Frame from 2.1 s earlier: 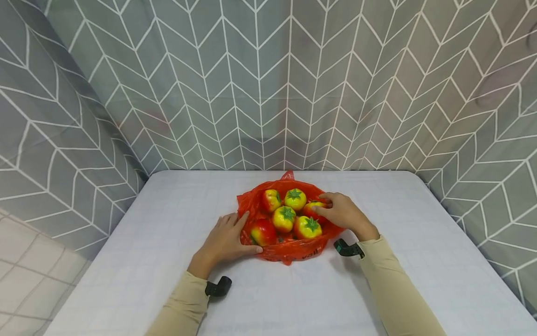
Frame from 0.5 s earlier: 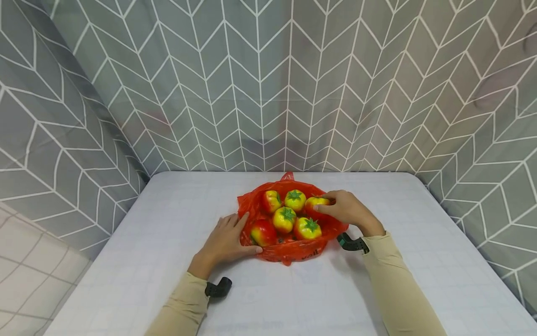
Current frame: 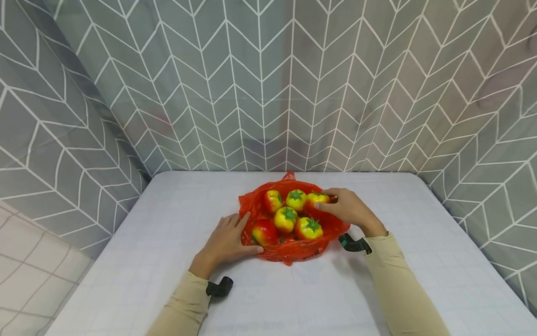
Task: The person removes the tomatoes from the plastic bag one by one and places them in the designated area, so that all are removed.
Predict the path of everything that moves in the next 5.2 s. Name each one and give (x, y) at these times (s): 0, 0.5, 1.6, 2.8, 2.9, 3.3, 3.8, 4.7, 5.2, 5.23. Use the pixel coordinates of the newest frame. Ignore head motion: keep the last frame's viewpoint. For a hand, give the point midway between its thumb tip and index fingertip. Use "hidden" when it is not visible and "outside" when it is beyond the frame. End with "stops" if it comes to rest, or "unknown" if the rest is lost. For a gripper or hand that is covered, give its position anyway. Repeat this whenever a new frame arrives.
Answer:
red and yellow tomato: (317, 203) (315, 203) (322, 195) (329, 191) (329, 191) (331, 190) (332, 190) (337, 187) (343, 188) (343, 188)
right hand: (318, 201) (316, 201) (323, 195) (330, 190) (331, 190) (333, 189) (334, 190) (341, 183) (346, 184) (347, 184)

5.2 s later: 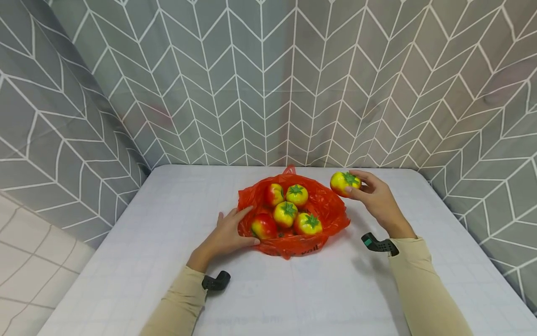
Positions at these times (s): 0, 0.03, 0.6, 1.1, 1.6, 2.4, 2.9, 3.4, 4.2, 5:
red and yellow tomato: (345, 184) (345, 184) (352, 185) (354, 186) (355, 189) (355, 189) (354, 189) (352, 188) stops
right hand: (348, 179) (348, 179) (357, 180) (358, 181) (360, 184) (359, 183) (359, 183) (357, 183) stops

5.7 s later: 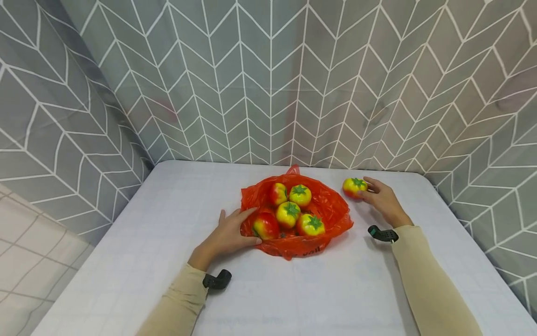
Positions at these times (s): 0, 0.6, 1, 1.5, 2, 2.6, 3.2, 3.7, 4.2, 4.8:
right hand: (362, 185) (370, 185) (374, 180) (355, 183) (343, 187) (332, 196) (323, 209) (318, 220) (312, 225) (312, 227)

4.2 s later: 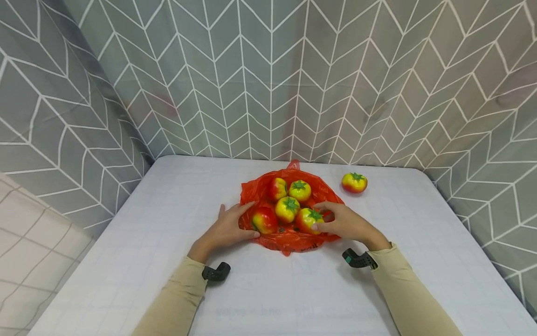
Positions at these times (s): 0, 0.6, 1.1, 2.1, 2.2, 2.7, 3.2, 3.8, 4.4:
red and yellow tomato: (310, 220) (310, 221) (310, 220) (313, 219) (313, 219) (315, 216) (315, 213) (316, 209) (317, 206)
right hand: (311, 220) (311, 221) (313, 221) (315, 219) (315, 219) (317, 216) (316, 212) (317, 210) (319, 207)

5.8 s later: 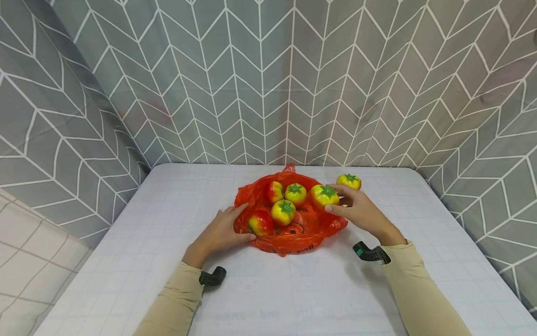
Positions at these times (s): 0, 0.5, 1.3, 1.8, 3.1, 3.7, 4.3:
red and yellow tomato: (324, 197) (329, 195) (337, 192) (352, 186) (362, 186) (367, 186) (374, 185)
right hand: (326, 197) (331, 195) (340, 190) (355, 184) (365, 184) (370, 184) (378, 181)

